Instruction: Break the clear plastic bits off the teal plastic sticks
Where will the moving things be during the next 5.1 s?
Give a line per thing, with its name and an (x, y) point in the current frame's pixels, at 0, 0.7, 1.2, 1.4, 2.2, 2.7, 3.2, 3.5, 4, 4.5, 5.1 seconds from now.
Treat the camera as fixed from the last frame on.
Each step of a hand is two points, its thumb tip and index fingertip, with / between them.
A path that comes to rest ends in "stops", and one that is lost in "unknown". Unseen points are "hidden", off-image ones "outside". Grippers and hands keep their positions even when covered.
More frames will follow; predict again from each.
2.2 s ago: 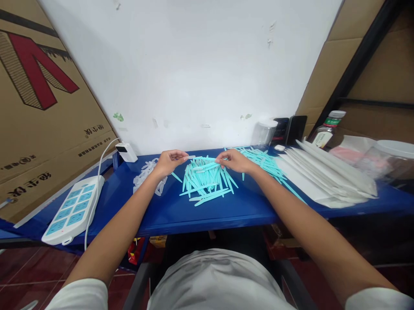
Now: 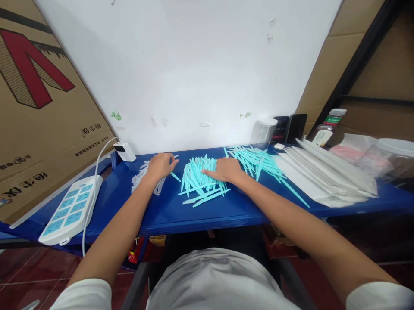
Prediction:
bunch of teal plastic sticks: (213, 171) (222, 157) (226, 146) (228, 144) (230, 148) (223, 154) (223, 153) (223, 153) (222, 154) (221, 155) (218, 158)
left hand: (179, 161)/(174, 164) (179, 160)/(175, 164) (180, 160)/(176, 164) (180, 160)/(176, 164) (181, 161)/(176, 164) (180, 163)/(176, 166) (177, 161)/(174, 160) (175, 160)/(175, 155) (175, 161)/(178, 157) (186, 155)/(186, 155) (192, 157)/(190, 156)
right hand: (203, 173)/(219, 174) (216, 158)/(221, 163) (219, 145)/(223, 149) (220, 143)/(224, 147) (218, 145)/(223, 151) (213, 152)/(219, 158) (213, 153)/(218, 156) (211, 155)/(216, 156) (211, 155)/(217, 158) (212, 158)/(215, 160) (208, 164)/(212, 169)

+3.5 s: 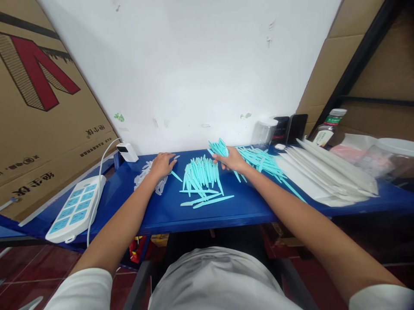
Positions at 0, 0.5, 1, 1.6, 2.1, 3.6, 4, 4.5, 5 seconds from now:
left hand: (176, 160)/(176, 156) (176, 162)/(179, 157) (187, 156)/(187, 155) (192, 157)/(191, 156) (189, 165)/(190, 158) (176, 167)/(178, 170) (180, 177)/(178, 174) (180, 175)/(176, 175) (192, 161)/(189, 161)
right hand: (212, 155)/(216, 156) (212, 156)/(217, 158) (213, 158)/(216, 160) (209, 164)/(212, 169) (207, 163)/(210, 165) (212, 156)/(219, 161) (212, 157)/(219, 161) (212, 157)/(218, 162) (208, 160)/(211, 161)

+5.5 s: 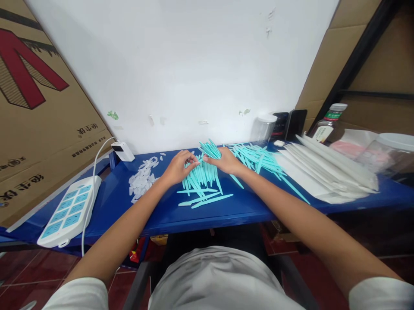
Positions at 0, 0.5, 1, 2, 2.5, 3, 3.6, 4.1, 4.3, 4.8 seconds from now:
bunch of teal plastic sticks: (215, 153) (232, 144) (232, 144) (234, 148) (230, 149) (221, 159) (218, 167) stops
teal plastic stick: hidden (205, 149) (205, 149) (208, 149) (207, 154) (211, 181) (215, 195) (216, 195) (217, 196) (217, 199)
left hand: (199, 162)/(196, 164) (190, 159)/(191, 151) (190, 157)/(190, 158) (167, 181)/(162, 177) (178, 165)/(170, 168) (185, 153)/(186, 153) (190, 155)/(191, 155) (190, 155)/(192, 155) (190, 155)/(191, 155) (197, 161)/(198, 161)
right hand: (205, 159)/(205, 159) (221, 140)/(224, 144) (220, 142)/(223, 145) (224, 142)/(232, 146) (219, 146)/(228, 148) (211, 164)/(223, 166) (209, 174)/(221, 175) (209, 174)/(222, 175) (209, 174)/(222, 175) (207, 176)/(218, 174)

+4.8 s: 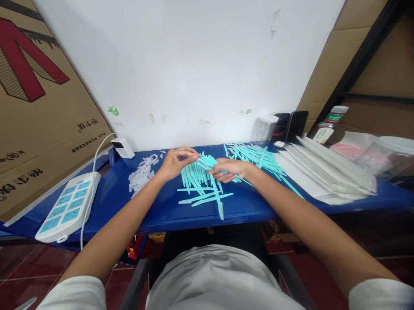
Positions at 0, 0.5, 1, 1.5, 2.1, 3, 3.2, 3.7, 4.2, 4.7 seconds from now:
bunch of teal plastic sticks: (217, 166) (217, 166) (226, 154) (229, 153) (220, 155) (207, 157) stops
teal plastic stick: (218, 197) (219, 196) (202, 160) (202, 152) (192, 148) (191, 150) (189, 150) (189, 152) (189, 154) (172, 149)
left hand: (198, 159)/(199, 159) (199, 159)/(202, 157) (200, 159)/(200, 153) (199, 157)/(198, 154) (193, 149)/(193, 153) (205, 157)/(200, 164) (204, 157)/(198, 165) (201, 158)/(194, 163) (204, 153)/(197, 163) (175, 143)/(178, 152)
right hand: (208, 174)/(219, 173) (207, 174)/(215, 172) (213, 151)/(223, 153) (217, 147)/(226, 148) (207, 159)/(216, 159) (193, 173)/(203, 151) (194, 173)/(202, 153) (196, 166)/(203, 154) (196, 165)/(202, 154) (199, 166)/(202, 162)

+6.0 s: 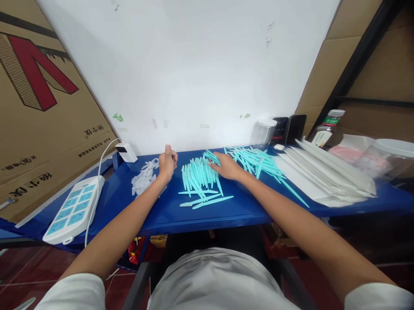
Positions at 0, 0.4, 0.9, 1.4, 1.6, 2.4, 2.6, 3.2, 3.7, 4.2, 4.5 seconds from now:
bunch of teal plastic sticks: (214, 160) (215, 160) (232, 148) (251, 140) (243, 140) (234, 143) (233, 143) (232, 150) (229, 152) stops
teal plastic stick: hidden (168, 160) (177, 153) hidden hidden hidden hidden hidden hidden hidden hidden
left hand: (167, 143)/(174, 159) (164, 142)/(167, 160) (172, 133)/(180, 151) (232, 134)/(236, 143) (234, 134)/(237, 141) (243, 167)/(235, 171) (239, 163)/(230, 167) (218, 155)/(216, 156) (197, 141)/(194, 140) (163, 185)/(164, 178) (167, 177)/(157, 162)
right hand: (210, 164)/(210, 162) (211, 164)/(211, 162) (226, 148)/(226, 147) (245, 140)/(245, 138) (233, 136)/(234, 137) (220, 142)/(223, 144) (219, 144)/(222, 145) (221, 149)/(224, 153) (219, 151)/(225, 151) (217, 152)/(222, 156) (219, 150)/(223, 155)

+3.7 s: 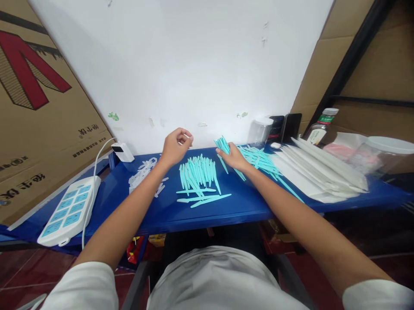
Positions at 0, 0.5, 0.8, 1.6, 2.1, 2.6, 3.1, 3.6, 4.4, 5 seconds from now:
bunch of teal plastic sticks: (226, 151) (225, 154) (226, 152) (224, 151) (220, 153) (222, 153) (221, 155) (220, 157) stops
handful of clear plastic bits: hidden hidden hidden (156, 172) (185, 159) (187, 162) (188, 166) stops
left hand: (194, 141)/(192, 140) (161, 185)/(162, 177) (164, 177)/(155, 162) (161, 167)/(157, 170) (190, 148)/(190, 151) (191, 153)/(195, 154) (200, 154)/(201, 156) (201, 154)/(197, 160) (203, 158)/(201, 159) (203, 159)/(201, 159)
right hand: (217, 150)/(222, 150) (215, 151)/(219, 155) (216, 149)/(221, 154) (215, 151)/(219, 155) (213, 154)/(213, 157) (213, 155)/(213, 158) (212, 157)/(215, 162) (211, 164)/(212, 167) (214, 168)/(218, 170) (213, 169)/(218, 170)

